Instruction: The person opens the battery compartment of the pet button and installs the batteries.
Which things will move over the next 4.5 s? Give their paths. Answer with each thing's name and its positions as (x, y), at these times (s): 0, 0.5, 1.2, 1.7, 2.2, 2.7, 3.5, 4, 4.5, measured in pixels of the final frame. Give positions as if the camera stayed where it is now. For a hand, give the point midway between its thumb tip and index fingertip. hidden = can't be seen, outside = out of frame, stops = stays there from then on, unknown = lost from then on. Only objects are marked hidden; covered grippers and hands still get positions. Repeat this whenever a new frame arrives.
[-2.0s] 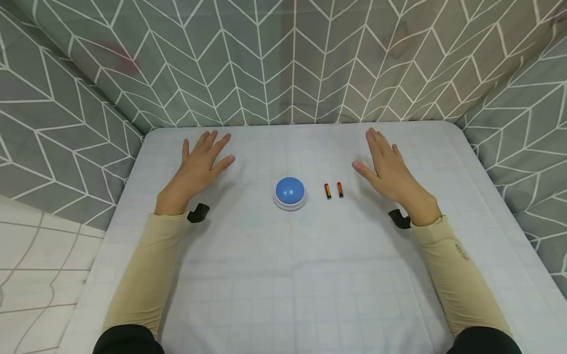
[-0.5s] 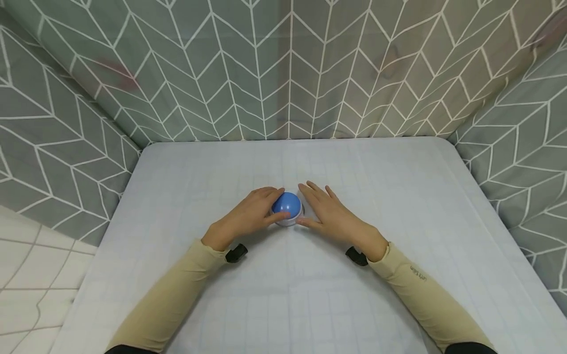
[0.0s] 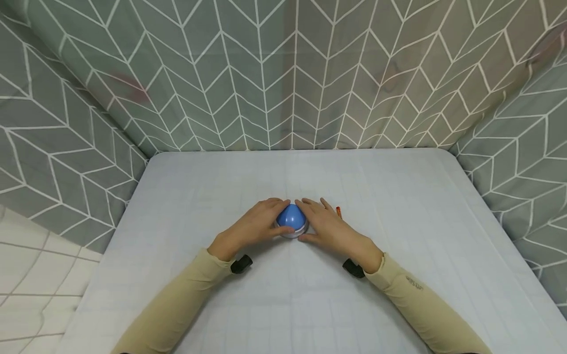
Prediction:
left hand: (289, 218) (290, 225) (290, 224) (289, 224) (291, 229) (294, 225) (297, 224) (292, 223) (290, 225)
right hand: (296, 221) (296, 225) (293, 229) (290, 229) (291, 219) (295, 214) (295, 212) (298, 227) (297, 233)

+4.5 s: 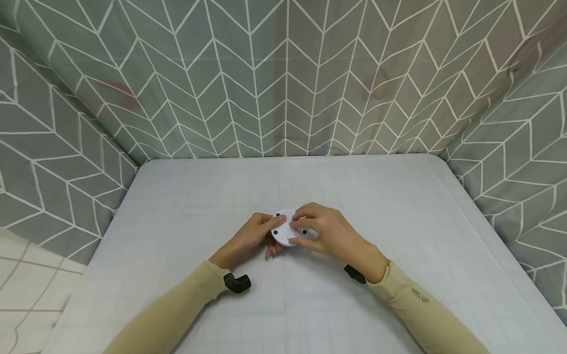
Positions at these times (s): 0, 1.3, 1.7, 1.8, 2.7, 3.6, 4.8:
white battery cover: (290, 234) (287, 232) (287, 232) (288, 230) (345, 211) (353, 212) hidden
right hand: (290, 238) (291, 237) (286, 239) (287, 238) (344, 213) (349, 215) (327, 219)

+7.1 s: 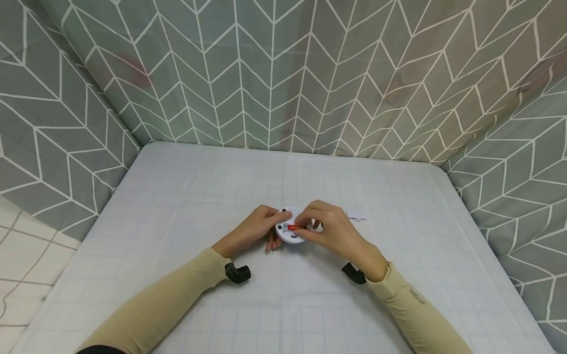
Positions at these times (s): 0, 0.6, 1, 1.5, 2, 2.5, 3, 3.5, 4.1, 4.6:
red and gold battery: (323, 222) (323, 222) (323, 222) (323, 222) (323, 222) (323, 222) (321, 222) (320, 217) (315, 211) (304, 216)
right hand: (295, 231) (300, 229) (297, 230) (297, 229) (306, 220) (321, 212) (320, 223) (317, 219) (311, 214) (301, 220)

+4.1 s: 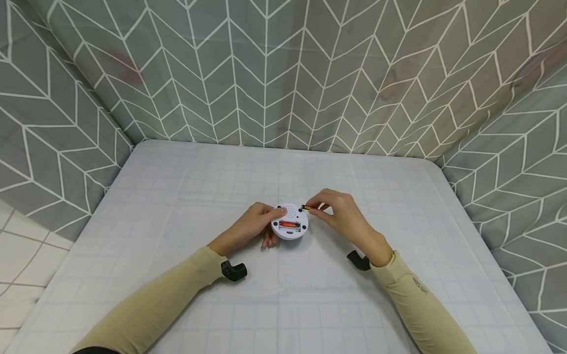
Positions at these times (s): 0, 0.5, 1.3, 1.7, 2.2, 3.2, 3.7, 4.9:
red and gold battery: (310, 208) (300, 214) (288, 226) (288, 227) (290, 228) hidden hidden (290, 223)
right hand: (306, 211) (297, 217) (282, 227) (282, 229) (280, 235) (281, 236) (283, 235) (289, 225)

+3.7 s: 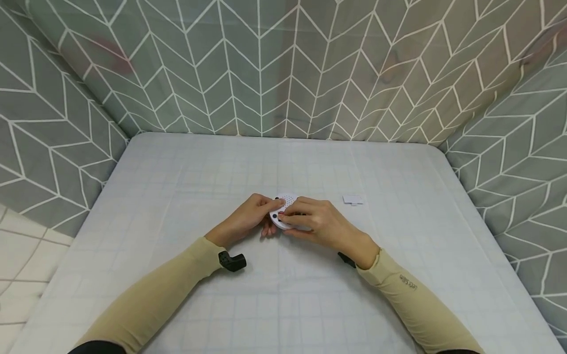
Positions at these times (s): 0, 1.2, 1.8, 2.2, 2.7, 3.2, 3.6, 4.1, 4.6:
white battery cover: (353, 200) (353, 200) (353, 200) (353, 200) (353, 200) (353, 196) (346, 193) (331, 200) (312, 207)
right hand: (281, 227) (287, 217) (309, 198) (327, 190) (349, 197) (352, 198) (345, 197) (329, 204) (311, 213)

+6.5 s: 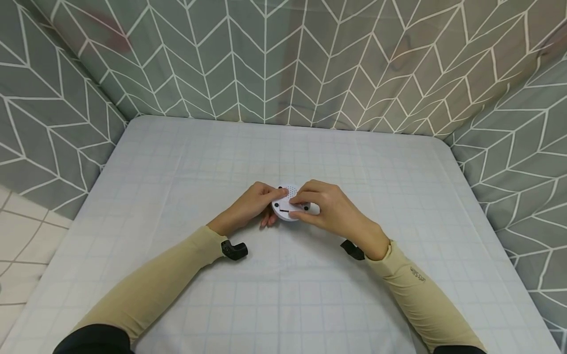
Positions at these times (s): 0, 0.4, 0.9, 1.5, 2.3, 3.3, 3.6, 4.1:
right hand: (289, 212) (290, 202) (287, 198) (284, 197) (290, 191) stops

